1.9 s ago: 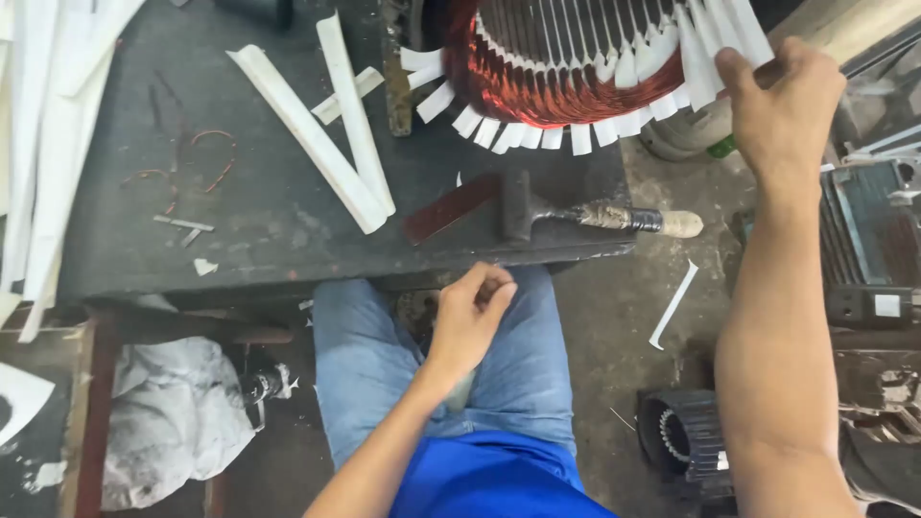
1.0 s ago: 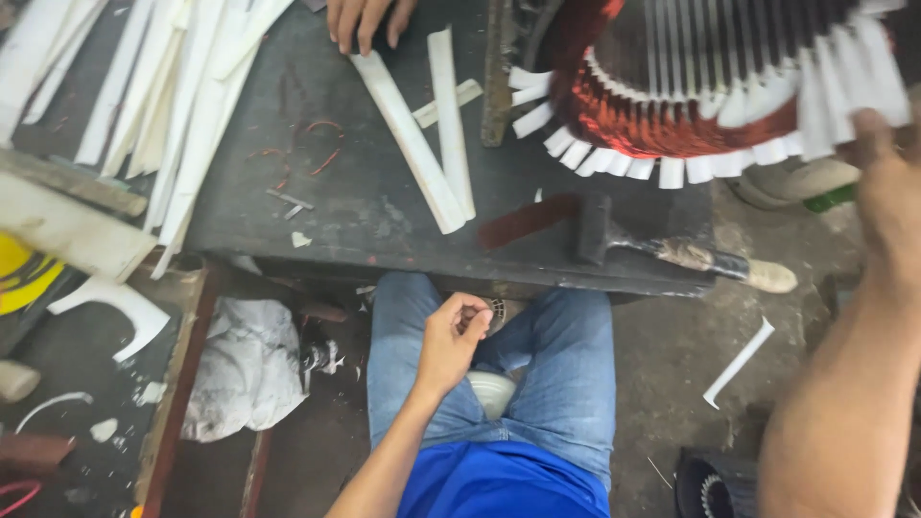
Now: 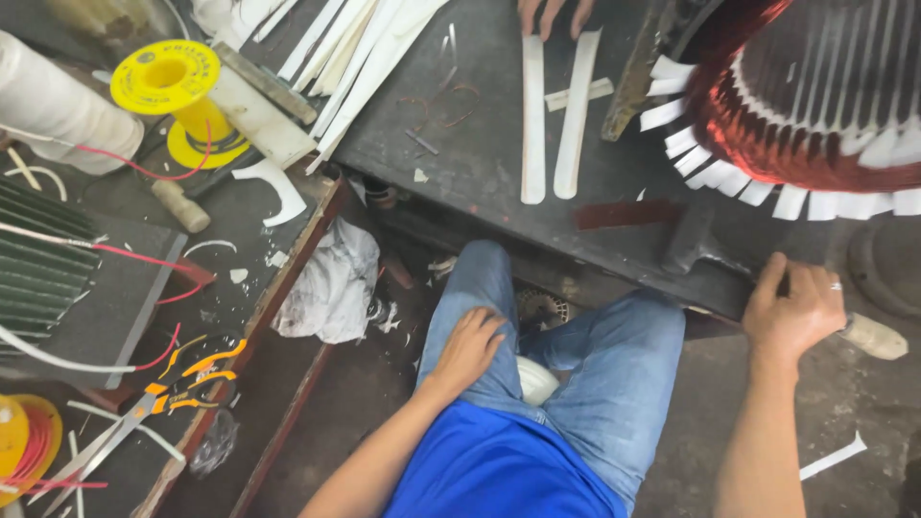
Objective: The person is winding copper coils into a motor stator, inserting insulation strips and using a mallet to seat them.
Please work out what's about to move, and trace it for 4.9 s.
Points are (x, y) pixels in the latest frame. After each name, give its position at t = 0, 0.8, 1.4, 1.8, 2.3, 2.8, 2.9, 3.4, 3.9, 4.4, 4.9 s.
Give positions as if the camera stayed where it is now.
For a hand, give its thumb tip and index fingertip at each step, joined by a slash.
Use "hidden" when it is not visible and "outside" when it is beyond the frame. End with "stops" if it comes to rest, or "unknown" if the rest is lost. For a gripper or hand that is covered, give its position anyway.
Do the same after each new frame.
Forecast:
black rubber mallet with taped handle: (734, 266) (734, 266) (734, 266) (734, 266) (747, 259) (687, 320) (677, 324) (716, 337) (889, 234) outside outside
flat dark red tamping blade: (627, 214) (627, 214) (627, 214) (627, 214) (627, 214) (631, 230) (621, 236) (677, 226) (808, 110) (814, 107) (823, 102)
thin dark slot wedge strip: (451, 87) (451, 87) (447, 82) (473, 80) (461, 96) stops
left hand: (502, 338)/(504, 322) (424, 120)/(429, 112) (427, 95)/(423, 96) (456, 81)/(452, 82) (604, 282)/(608, 236) (597, 280)/(602, 259) (598, 287)/(595, 271) (640, 261)/(638, 262) (783, 162)/(778, 157) (795, 154)/(792, 162) (805, 153)/(801, 162)
right hand: (788, 254)/(783, 279) (789, 249)/(778, 271) (780, 259)/(774, 276) (789, 255)/(779, 273) (758, 277)/(772, 263) (652, 376)/(698, 341) (640, 375)/(679, 343) (685, 372)/(715, 355) (860, 302)/(917, 249) (895, 151)/outside (885, 161)/(917, 107)

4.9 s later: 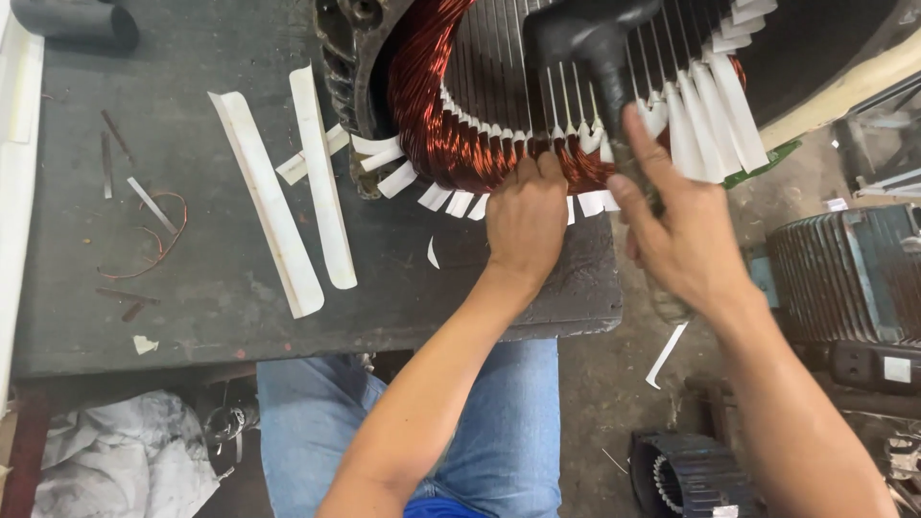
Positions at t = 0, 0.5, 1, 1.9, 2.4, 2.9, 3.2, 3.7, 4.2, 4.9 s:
black rubber mallet with taped handle: (613, 101) (577, 140) (586, 130) (576, 327) (545, 317) stops
flat dark red tamping blade: (544, 115) (544, 133) (545, 126) (472, 300) (498, 279) stops
thin dark slot wedge strip: (151, 204) (151, 204) (151, 204) (151, 204) (151, 204) (150, 191) (392, 271) (553, 144) (545, 138) (544, 128)
left hand: (548, 174)/(550, 182) (548, 178)/(551, 184) (548, 179)/(548, 185) (421, 316)/(391, 336) (153, 277)/(162, 279) (116, 201)/(113, 205) (382, 272)/(385, 274) (478, 253)/(473, 249) (485, 258)/(478, 258) (486, 256)/(479, 257)
right hand: (610, 191)/(616, 125) (601, 210)/(591, 156) (596, 202)/(591, 150) (539, 365)/(595, 312) (530, 360)/(550, 308) (492, 390)/(497, 341) (475, 327)/(474, 289) (547, 178)/(534, 155) (538, 169)/(530, 140) (537, 167)/(537, 137)

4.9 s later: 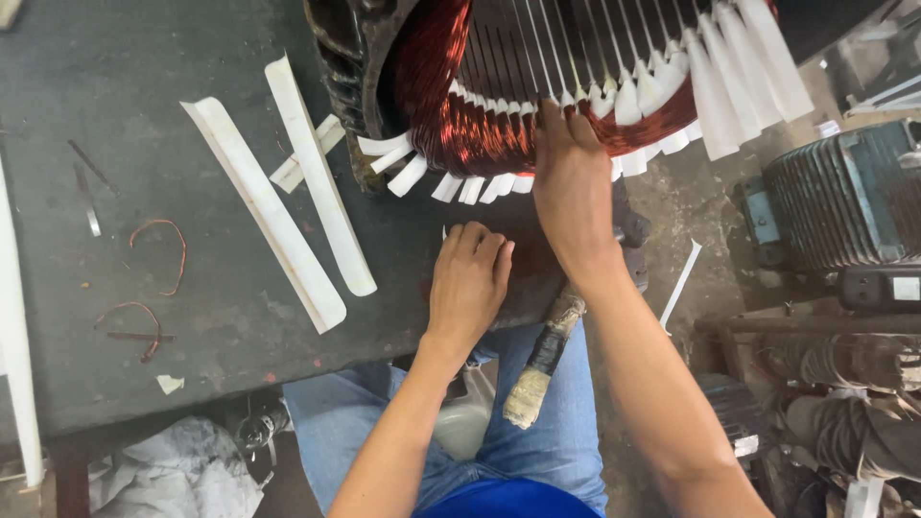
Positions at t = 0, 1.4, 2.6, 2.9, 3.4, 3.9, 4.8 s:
black rubber mallet with taped handle: (571, 302) (571, 302) (631, 309) (640, 366) (654, 359) (651, 326) (733, 329)
flat dark red tamping blade: (525, 262) (525, 262) (539, 137) (535, 126) (538, 122) (538, 118) (542, 183)
left hand: (511, 243)/(503, 245) (507, 243)/(503, 253) (553, 186)/(533, 140) (549, 181)/(524, 130) (565, 177)/(521, 122) (561, 172)/(526, 128) (571, 225)/(559, 191)
right hand: (553, 142)/(550, 109) (545, 114)/(553, 95) (609, 337)/(640, 294) (627, 372)/(631, 354) (630, 388)/(605, 337) (619, 345)/(598, 309) (710, 329)/(724, 242)

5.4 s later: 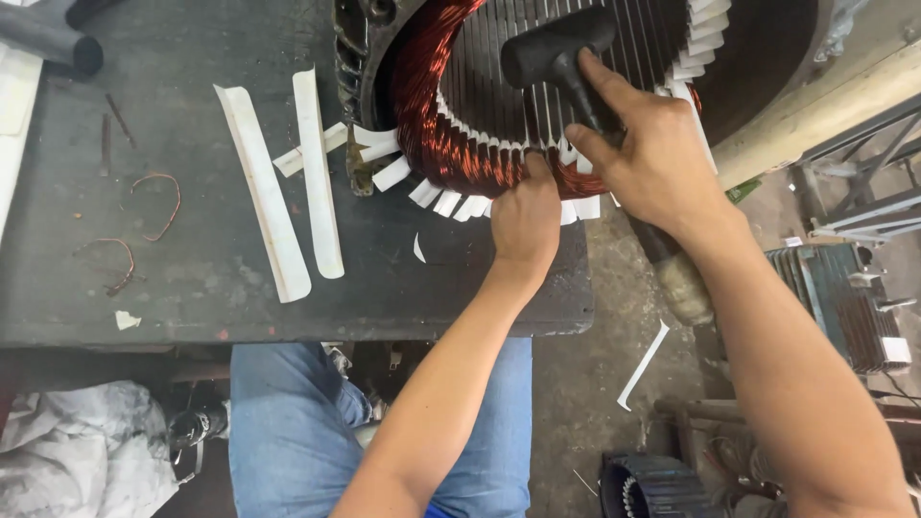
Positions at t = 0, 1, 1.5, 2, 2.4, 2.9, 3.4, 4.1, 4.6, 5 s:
black rubber mallet with taped handle: (593, 115) (583, 127) (570, 164) (547, 290) (551, 305) stops
flat dark red tamping blade: (538, 132) (524, 138) (520, 153) (462, 265) stops
thin dark slot wedge strip: (105, 145) (105, 145) (105, 145) (105, 145) (105, 145) (113, 138) (440, 269) (535, 152) stops
left hand: (543, 172)/(539, 176) (536, 180)/(532, 185) (531, 193)/(526, 186) (427, 286)/(388, 274) (104, 194)/(109, 196) (92, 164)/(85, 165) (424, 296)/(416, 285) (459, 254)/(453, 253) (456, 252)/(451, 255) (452, 250)/(449, 255)
right hand: (574, 136)/(589, 55) (570, 145)/(582, 76) (559, 177)/(561, 111) (539, 310)/(543, 264) (524, 346)/(536, 298) (479, 393)/(481, 353) (445, 293)/(444, 276) (532, 160)/(530, 154) (533, 162)/(528, 155) (538, 154)/(527, 157)

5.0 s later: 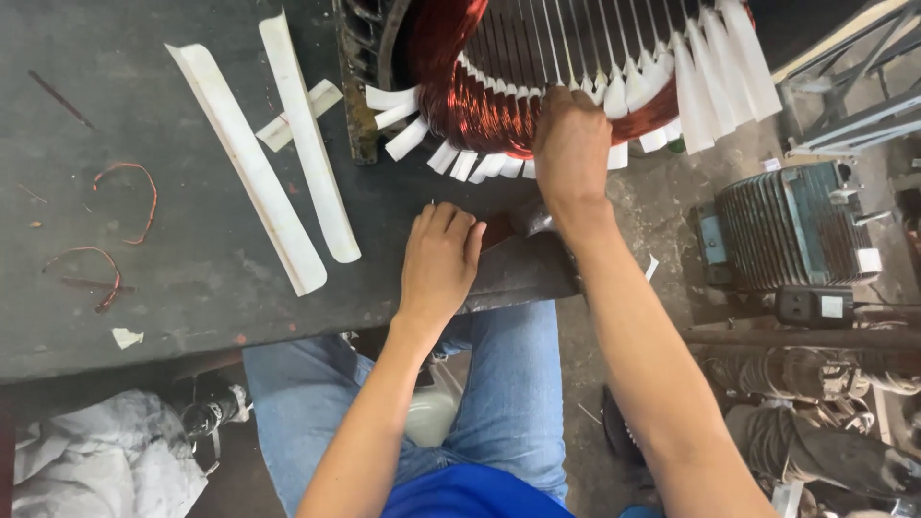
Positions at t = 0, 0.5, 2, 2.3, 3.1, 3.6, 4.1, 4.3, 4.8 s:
black rubber mallet with taped handle: (554, 230) (554, 230) (607, 268) (715, 374) (682, 394) (667, 304) (672, 334) (672, 298) (686, 339)
flat dark red tamping blade: (498, 230) (498, 230) (499, 231) (530, 225) (556, 167) (565, 183) (563, 181) (567, 185) (556, 177)
left hand: (479, 224)/(474, 229) (482, 225)/(474, 227) (466, 271)/(463, 248) (547, 249)/(536, 214) (573, 165)/(553, 129) (583, 158)/(558, 136) (579, 154)/(557, 129) (585, 150)/(559, 124) (567, 146)/(549, 124)
right hand: (561, 107)/(547, 112) (549, 129)/(550, 141) (571, 270)/(593, 247) (655, 364)/(656, 351) (647, 398)/(659, 390) (608, 338)/(610, 322) (614, 371)/(622, 343) (605, 334)/(619, 313) (623, 379)/(624, 346)

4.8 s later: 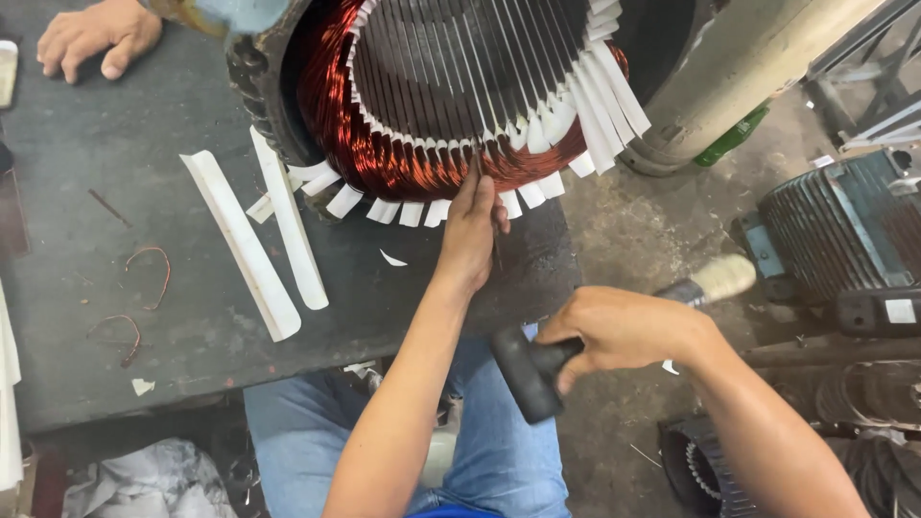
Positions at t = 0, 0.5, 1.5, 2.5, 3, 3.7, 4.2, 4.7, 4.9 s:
black rubber mallet with taped handle: (576, 347) (572, 301) (575, 334) (573, 307) (589, 336) (632, 355) (517, 141) (503, 112) (502, 140)
flat dark red tamping blade: (489, 209) (490, 207) (486, 202) (488, 196) (452, 403) (447, 274) (495, 135) (483, 134) (480, 144)
left hand: (485, 181)/(478, 163) (480, 175)/(478, 163) (474, 167)/(476, 163) (475, 155)/(482, 151) (447, 379)/(460, 363) (436, 316)/(435, 324) (507, 177)/(507, 181) (502, 180)/(502, 179) (504, 186)/(498, 185)
right hand: (553, 395)/(559, 362) (537, 354)/(562, 331) (543, 366)/(548, 340) (537, 334)/(551, 315) (553, 340)/(556, 326) (612, 382)/(618, 336) (512, 168)/(506, 97) (500, 138)/(482, 87) (499, 165)/(483, 118)

